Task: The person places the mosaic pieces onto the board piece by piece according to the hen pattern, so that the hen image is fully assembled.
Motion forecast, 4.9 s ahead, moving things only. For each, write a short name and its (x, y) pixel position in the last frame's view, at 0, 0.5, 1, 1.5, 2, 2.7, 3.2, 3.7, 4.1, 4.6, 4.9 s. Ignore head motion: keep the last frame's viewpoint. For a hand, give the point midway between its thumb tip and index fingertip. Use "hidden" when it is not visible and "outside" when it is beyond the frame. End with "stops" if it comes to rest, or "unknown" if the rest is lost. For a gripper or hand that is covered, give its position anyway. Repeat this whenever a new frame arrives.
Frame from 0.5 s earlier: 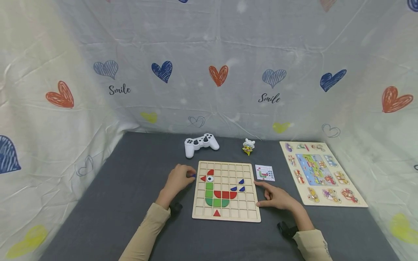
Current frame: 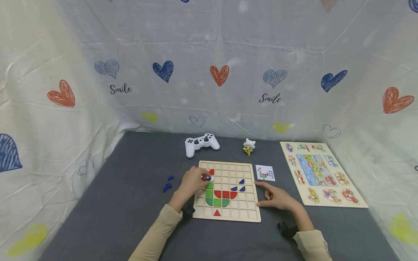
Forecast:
blue half-round mosaic piece: (209, 178) (222, 183) (235, 188) (242, 194) stops
left hand: (209, 180) (222, 184) (236, 189) (241, 194) (244, 197) (240, 192) (224, 187) (203, 183) (186, 181) (174, 178) (170, 177)

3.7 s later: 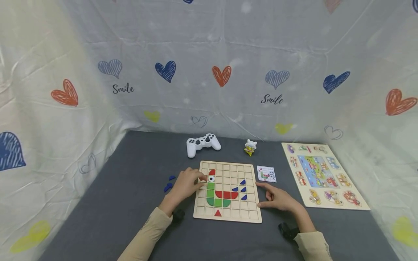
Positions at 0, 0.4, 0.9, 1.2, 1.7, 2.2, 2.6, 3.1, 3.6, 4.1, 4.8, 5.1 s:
blue half-round mosaic piece: (172, 178) (172, 178) (172, 178) (172, 178) (172, 178) (172, 178) (178, 177) (187, 179) (201, 184) (216, 185) (229, 183) (234, 182)
left hand: (204, 183) (188, 181) (175, 178) (171, 177) (170, 178) (171, 179) (176, 179) (186, 181) (200, 185) (215, 187) (229, 185) (233, 184)

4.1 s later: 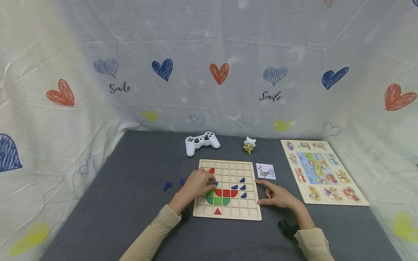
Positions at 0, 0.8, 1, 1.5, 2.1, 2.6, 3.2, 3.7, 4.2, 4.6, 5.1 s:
blue half-round mosaic piece: (215, 183) (229, 181) (233, 180) (243, 178) (248, 179) stops
left hand: (214, 186) (228, 183) (233, 182) (242, 180) (247, 180) (248, 182) (246, 182) (238, 180) (224, 180) (210, 181) (191, 183)

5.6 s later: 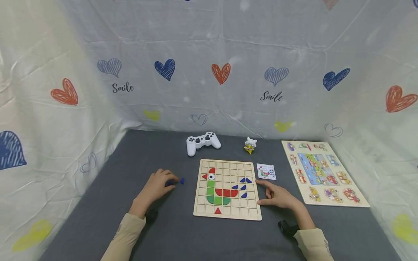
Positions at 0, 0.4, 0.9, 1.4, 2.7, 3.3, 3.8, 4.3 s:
blue half-round mosaic piece: hidden hidden (167, 189) (171, 189) (209, 187) (223, 186) (232, 184) (243, 184)
left hand: (175, 185) (169, 190) (166, 191) (169, 192) (209, 189) (223, 188) (233, 187) (243, 186)

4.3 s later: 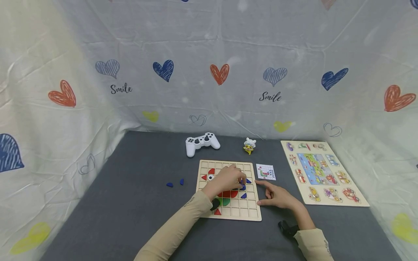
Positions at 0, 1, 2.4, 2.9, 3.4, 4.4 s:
blue half-round mosaic piece: (242, 184) (250, 188) stops
left hand: (242, 187) (250, 191) (245, 189) (233, 189) (215, 187) (177, 192)

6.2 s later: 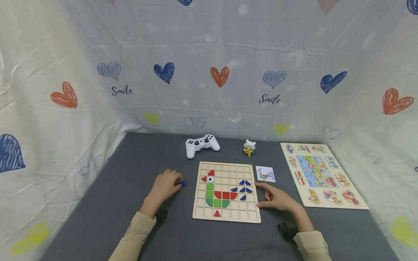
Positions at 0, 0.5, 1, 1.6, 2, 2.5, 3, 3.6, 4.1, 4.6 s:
blue half-round mosaic piece: (182, 183) (198, 187) (218, 192) (239, 194) (249, 195) stops
left hand: (180, 185) (198, 189) (219, 193) (239, 196) (248, 198) (251, 200) (251, 202) (243, 197) (222, 189) (200, 185)

